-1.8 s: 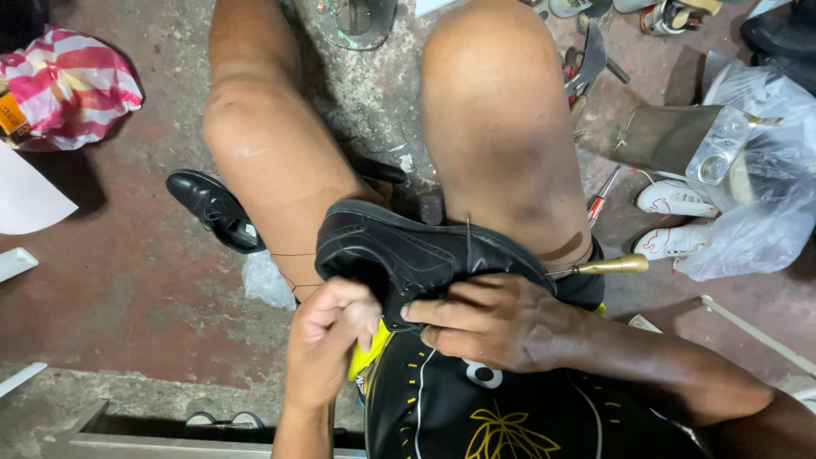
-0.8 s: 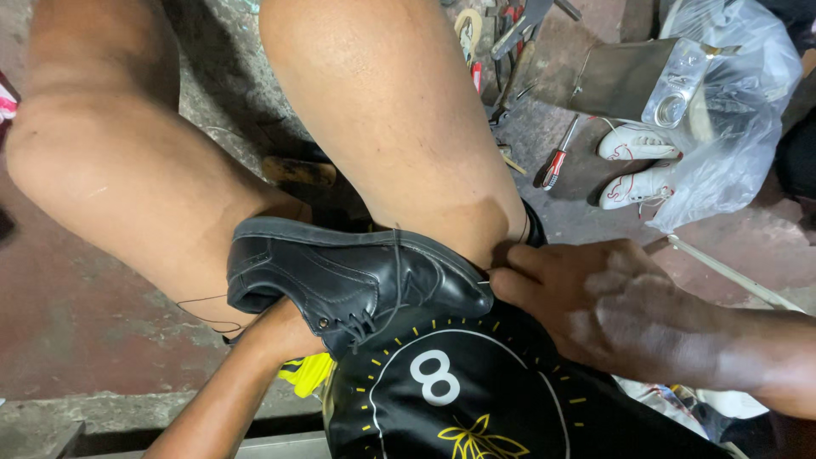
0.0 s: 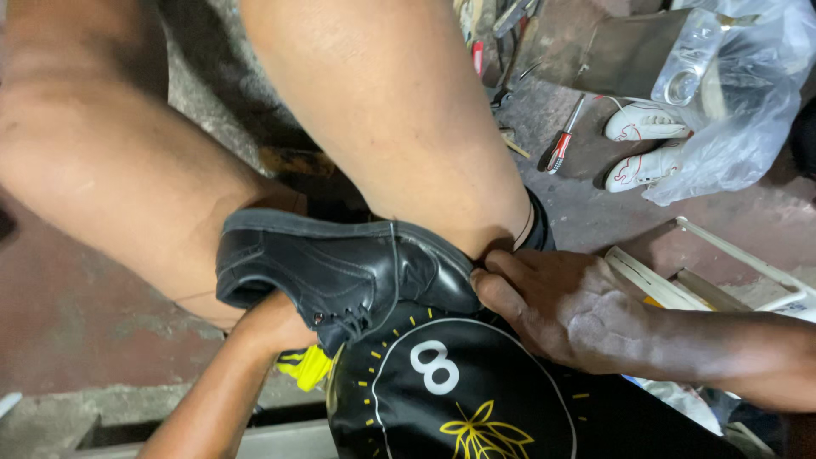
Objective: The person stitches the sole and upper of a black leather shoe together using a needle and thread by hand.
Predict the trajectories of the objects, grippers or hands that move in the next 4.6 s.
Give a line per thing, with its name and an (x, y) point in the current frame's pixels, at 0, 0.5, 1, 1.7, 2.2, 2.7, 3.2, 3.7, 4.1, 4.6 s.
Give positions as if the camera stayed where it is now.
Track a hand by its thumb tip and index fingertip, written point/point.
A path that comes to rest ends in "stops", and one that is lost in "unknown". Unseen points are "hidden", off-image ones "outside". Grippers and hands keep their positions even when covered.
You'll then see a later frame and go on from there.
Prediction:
black leather shoe: (347, 274) (350, 270) (355, 270) (355, 272) (373, 256) (379, 256) (357, 265) (371, 265) (370, 270) (385, 275)
brass-handled stitching awl: hidden hidden (503, 268) (592, 209) (582, 241) (559, 272) (585, 243) (619, 191) (611, 226) (597, 286)
black sewing thread: (201, 303) (201, 303) (204, 300) (517, 239) (530, 236) (507, 259) (544, 252) (526, 224) (512, 238) (531, 237)
left hand: (354, 311)/(364, 271) (350, 311)/(360, 274) (349, 312)/(356, 277) (334, 312)/(338, 282) (493, 337)/(469, 293) (498, 267)/(492, 254) (494, 307)/(522, 232) (542, 346)/(507, 190) (539, 325)/(498, 179) (335, 314)/(344, 292)
right hand: (511, 315)/(483, 282) (520, 296)/(499, 276) (513, 290)/(519, 258) (554, 246)/(626, 219) (542, 289)/(613, 244) (554, 344)/(531, 262) (567, 278)/(569, 278) (604, 151)/(601, 154) (612, 251)/(591, 227) (589, 321)/(565, 246)

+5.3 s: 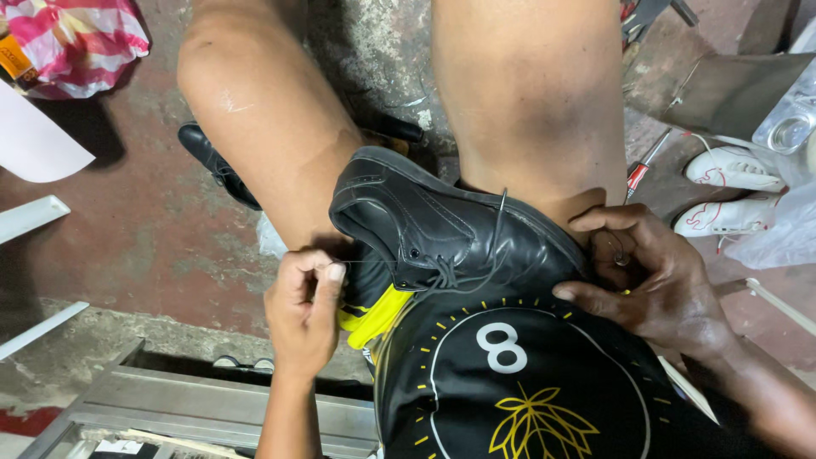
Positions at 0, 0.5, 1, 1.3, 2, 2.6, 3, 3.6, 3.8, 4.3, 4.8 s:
black leather shoe: (453, 236) (450, 227) (444, 223) (436, 231) (440, 229) (421, 240) (422, 241) (425, 237) (503, 205) (497, 208) (496, 201)
brass-handled stitching awl: (621, 260) (592, 273) (584, 255) (586, 261) (575, 271) (601, 277) (621, 281) (608, 282) (603, 282) (592, 283) (557, 283)
black sewing thread: (357, 261) (333, 260) (222, 232) (254, 230) (283, 212) (285, 213) (287, 219) (286, 224) (607, 201) (613, 212) (613, 212)
left hand: (336, 266)/(331, 266) (363, 271)/(342, 261) (133, 214)/(125, 257) (165, 220)/(157, 233) (354, 262)/(382, 246) (364, 255)/(370, 252) (371, 281)/(389, 244) (364, 270)/(343, 272) (311, 279)/(297, 262) (537, 272)/(543, 236) (537, 269)/(542, 242)
right hand: (560, 294)/(578, 226) (533, 296)/(548, 239) (532, 283)/(548, 231) (537, 285)/(550, 235) (530, 301)/(534, 248) (597, 335)/(581, 223) (575, 295)/(593, 278) (528, 275)/(554, 279) (620, 237)/(598, 268) (612, 300)/(589, 269) (604, 312)/(567, 271)

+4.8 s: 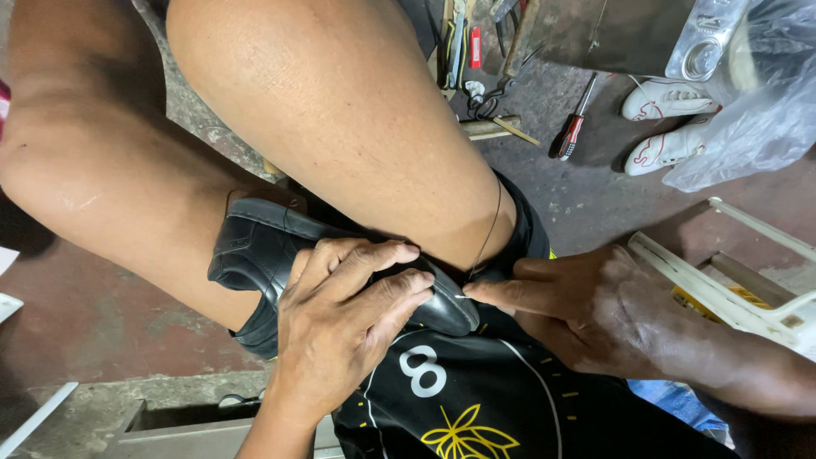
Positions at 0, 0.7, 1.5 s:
black leather shoe: (334, 265) (315, 270) (307, 263)
left hand: (427, 302)/(422, 275) (446, 325)/(424, 277) (439, 334)/(415, 286)
right hand: (523, 317)/(474, 285) (532, 323)/(473, 282) (486, 326)/(484, 293)

